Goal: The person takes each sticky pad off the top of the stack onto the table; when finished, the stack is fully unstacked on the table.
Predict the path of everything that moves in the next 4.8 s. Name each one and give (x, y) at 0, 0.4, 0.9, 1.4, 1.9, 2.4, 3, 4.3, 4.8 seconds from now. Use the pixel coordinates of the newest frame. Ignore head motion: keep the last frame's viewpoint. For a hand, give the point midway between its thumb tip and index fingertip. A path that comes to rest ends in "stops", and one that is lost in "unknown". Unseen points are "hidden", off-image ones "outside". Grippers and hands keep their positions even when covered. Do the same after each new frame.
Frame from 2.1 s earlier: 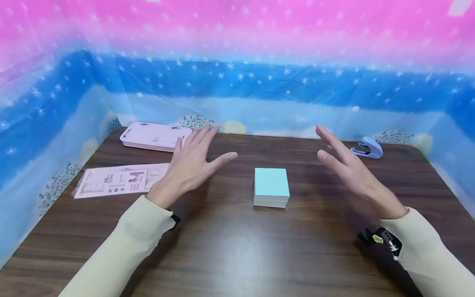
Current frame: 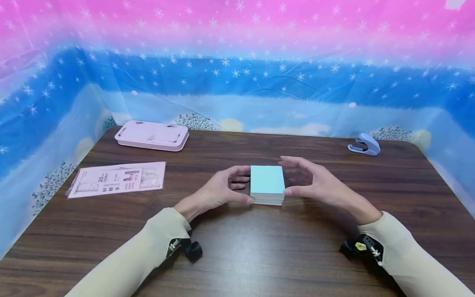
light blue sticky pad: (267, 180) (267, 180) (268, 180) (268, 180) (268, 180) (269, 178) (272, 176) (272, 142) (266, 129)
right hand: (276, 173) (276, 175) (275, 178) (275, 178) (275, 179) (276, 177) (279, 175) (281, 142) (272, 130)

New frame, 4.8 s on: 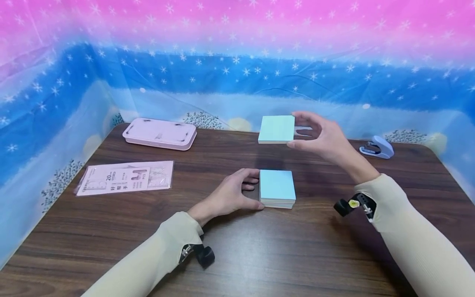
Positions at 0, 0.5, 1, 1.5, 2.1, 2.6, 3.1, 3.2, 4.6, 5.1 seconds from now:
light blue sticky pad: (277, 130) (260, 129) (253, 134) (248, 138) (245, 141) stops
right hand: (283, 131) (266, 128) (256, 131) (252, 136) (251, 140) (251, 141) (266, 137) (270, 140) (283, 178) (283, 182)

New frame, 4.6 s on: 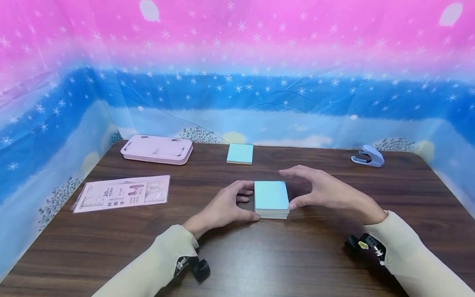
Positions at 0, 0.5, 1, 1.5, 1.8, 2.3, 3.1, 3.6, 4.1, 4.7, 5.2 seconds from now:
light blue sticky pad: (271, 196) (271, 196) (271, 196) (271, 195) (271, 195) (272, 195) (273, 190) (274, 175) (273, 153) (272, 140) (270, 150)
right hand: (277, 187) (276, 191) (276, 193) (276, 193) (276, 193) (276, 192) (278, 187) (278, 174) (278, 153) (277, 142) (273, 149)

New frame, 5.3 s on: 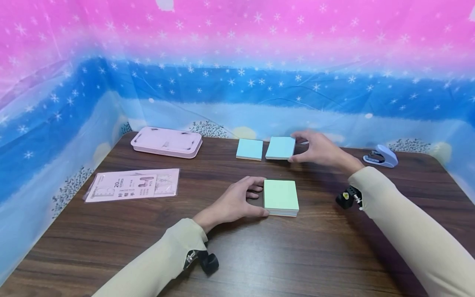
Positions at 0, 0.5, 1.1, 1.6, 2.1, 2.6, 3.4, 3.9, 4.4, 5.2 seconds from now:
right hand: (283, 147) (281, 150) (282, 152) (283, 151) (285, 151) (286, 163) (286, 184) (286, 189) (286, 192) (285, 193)

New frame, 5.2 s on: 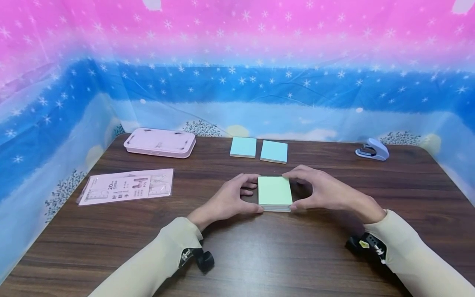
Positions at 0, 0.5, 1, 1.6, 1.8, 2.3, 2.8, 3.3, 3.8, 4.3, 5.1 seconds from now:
light green sticky pad: (275, 191) (275, 191) (276, 190) (280, 184) (282, 182) (290, 169) (298, 158) (305, 153) stops
right hand: (279, 189) (279, 188) (280, 188) (285, 183) (286, 180) (295, 169) (302, 158) (307, 153) stops

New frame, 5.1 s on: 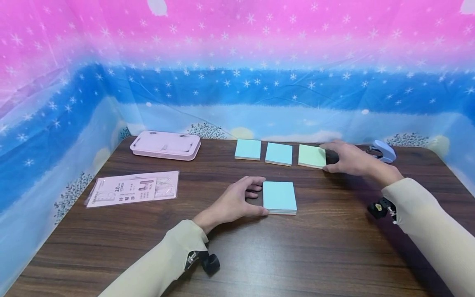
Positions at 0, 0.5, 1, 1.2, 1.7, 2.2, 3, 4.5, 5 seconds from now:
light blue sticky pad: (280, 196) (280, 196) (280, 196) (280, 196) (280, 196) (280, 196) (281, 195) (301, 179) (311, 180)
right hand: (312, 156) (304, 162) (290, 180) (288, 183) (285, 191) (284, 193) (283, 193) (304, 177) (314, 177)

